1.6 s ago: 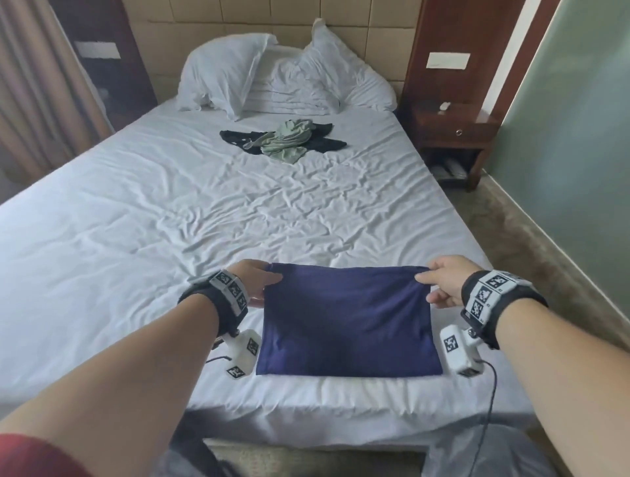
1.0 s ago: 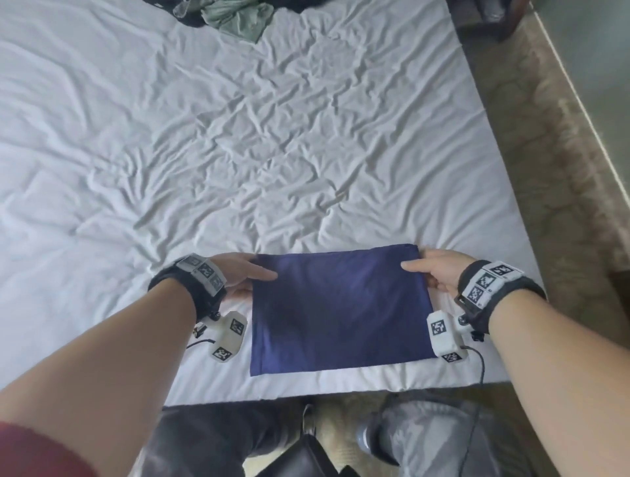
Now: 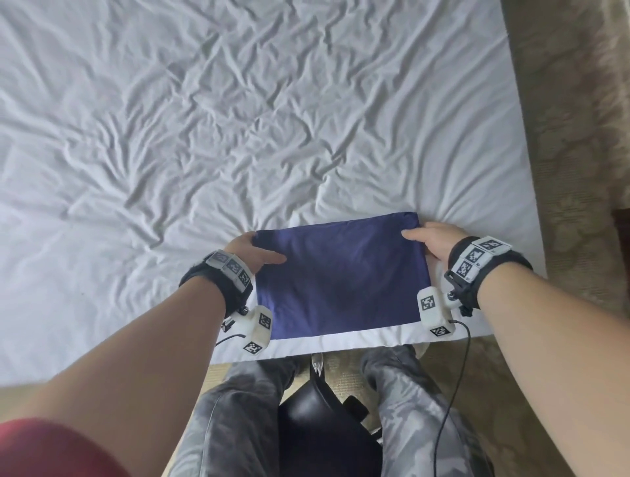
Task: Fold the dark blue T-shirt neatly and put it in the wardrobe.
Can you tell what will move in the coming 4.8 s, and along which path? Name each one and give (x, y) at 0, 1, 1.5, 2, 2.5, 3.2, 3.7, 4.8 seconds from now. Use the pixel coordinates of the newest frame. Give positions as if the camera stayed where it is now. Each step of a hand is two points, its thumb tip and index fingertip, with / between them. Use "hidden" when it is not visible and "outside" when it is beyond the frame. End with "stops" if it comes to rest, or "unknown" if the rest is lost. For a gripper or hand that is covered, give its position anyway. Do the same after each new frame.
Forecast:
dark blue T-shirt: (341, 276) outside hidden hidden hidden hidden hidden hidden
left hand: (286, 261)/(276, 245) outside unknown
right hand: (396, 232)/(401, 236) outside unknown

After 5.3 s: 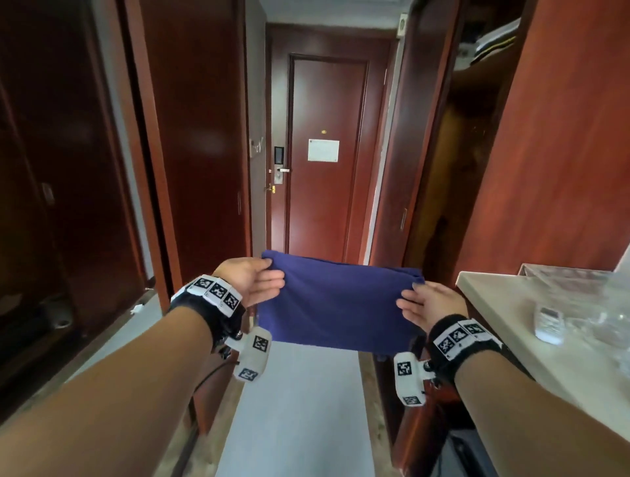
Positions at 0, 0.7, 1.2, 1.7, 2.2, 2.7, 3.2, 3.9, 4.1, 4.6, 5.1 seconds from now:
dark blue T-shirt: (338, 305) (366, 188) (379, 136) (409, 69) (463, 1) outside outside outside outside (538, 12) (510, 23)
left hand: (273, 258)/(272, 263) (335, 186)/(340, 152) (347, 144)/(354, 110) (387, 87)/(383, 57) (439, 29)/(432, 1) (476, 16)/outside (493, 15)/outside (500, 12)/outside (500, 13)/outside (508, 20)/(513, 10) (485, 38)/(491, 40)
right hand: (411, 284)/(413, 282) (389, 205)/(410, 188) (396, 157)/(418, 131) (429, 83)/(438, 42) (481, 5)/outside outside outside outside outside (545, 1)/outside (530, 16)/(531, 16)

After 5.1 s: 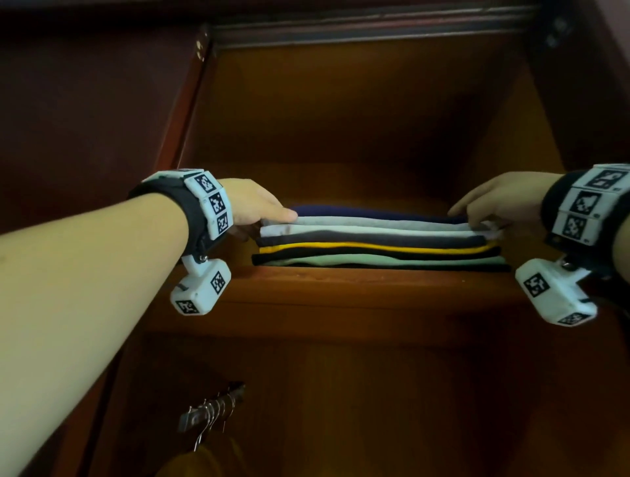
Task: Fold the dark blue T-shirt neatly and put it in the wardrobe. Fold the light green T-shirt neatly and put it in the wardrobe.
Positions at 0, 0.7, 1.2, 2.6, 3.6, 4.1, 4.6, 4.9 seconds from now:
left hand: (296, 215)/(288, 223) (288, 217)/(285, 220) (278, 230)/(270, 192) unknown
right hand: (478, 227)/(457, 224) (499, 220)/(481, 205) (500, 220)/(491, 206) unknown

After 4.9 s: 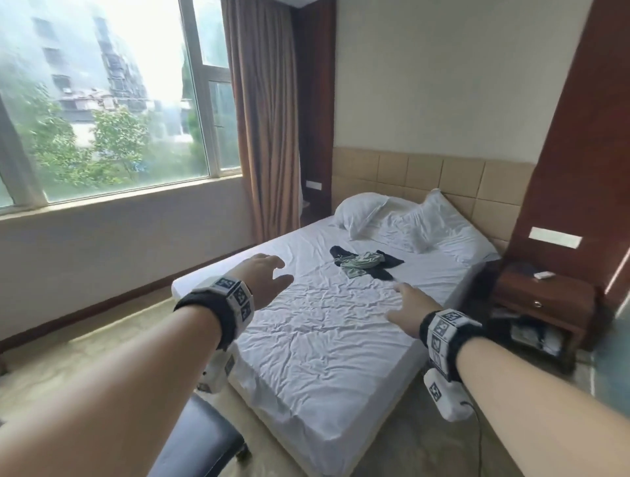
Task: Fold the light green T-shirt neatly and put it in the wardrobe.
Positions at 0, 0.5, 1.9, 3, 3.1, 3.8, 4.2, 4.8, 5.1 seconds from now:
light green T-shirt: (361, 263) (361, 263) (361, 263) (361, 263) (361, 263) (347, 264) (304, 279) (293, 292) (291, 291)
left hand: (292, 274)/(283, 264) (304, 241)/(299, 235) (298, 239)/(297, 238) (318, 292)/(322, 283) (318, 292)/(322, 283) (307, 292)/(314, 287) (282, 297)/(285, 298) (281, 303)/(284, 303) (281, 295)/(284, 297)
right hand: (387, 311)/(395, 286) (364, 267)/(373, 256) (338, 259)/(344, 257) (342, 288)/(348, 281) (341, 288)/(348, 281) (321, 291)/(321, 291) (280, 299)/(280, 301) (279, 312)/(280, 312) (281, 298)/(288, 297)

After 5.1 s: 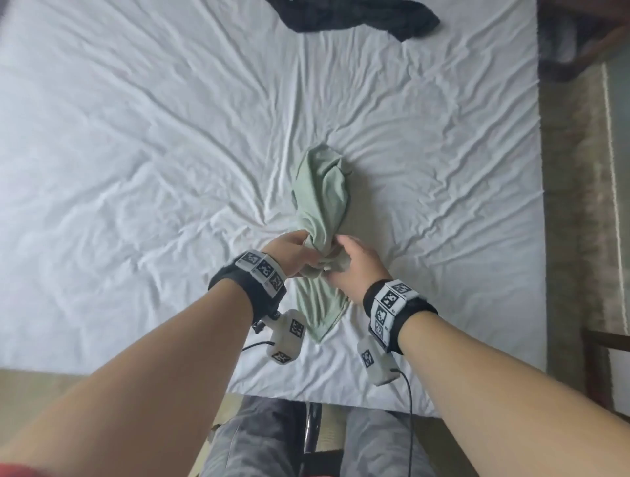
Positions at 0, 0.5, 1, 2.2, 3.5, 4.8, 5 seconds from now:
light green T-shirt: (322, 221) (367, 180) outside outside (419, 138) (401, 132) (408, 161)
left hand: (324, 267)/(321, 254) (436, 57)/(428, 34) unknown
right hand: (324, 268)/(328, 244) (446, 80)/(444, 80) unknown

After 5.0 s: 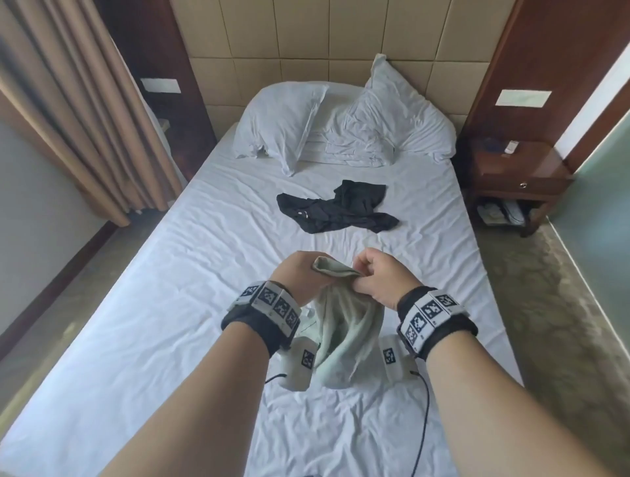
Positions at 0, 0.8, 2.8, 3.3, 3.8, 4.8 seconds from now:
light green T-shirt: (345, 325) (306, 360) hidden (309, 377) (316, 183) (332, 319)
left hand: (347, 273)/(338, 279) (247, 396)/(258, 385) unknown
right hand: (351, 286)/(355, 278) (365, 397)/(357, 397) unknown

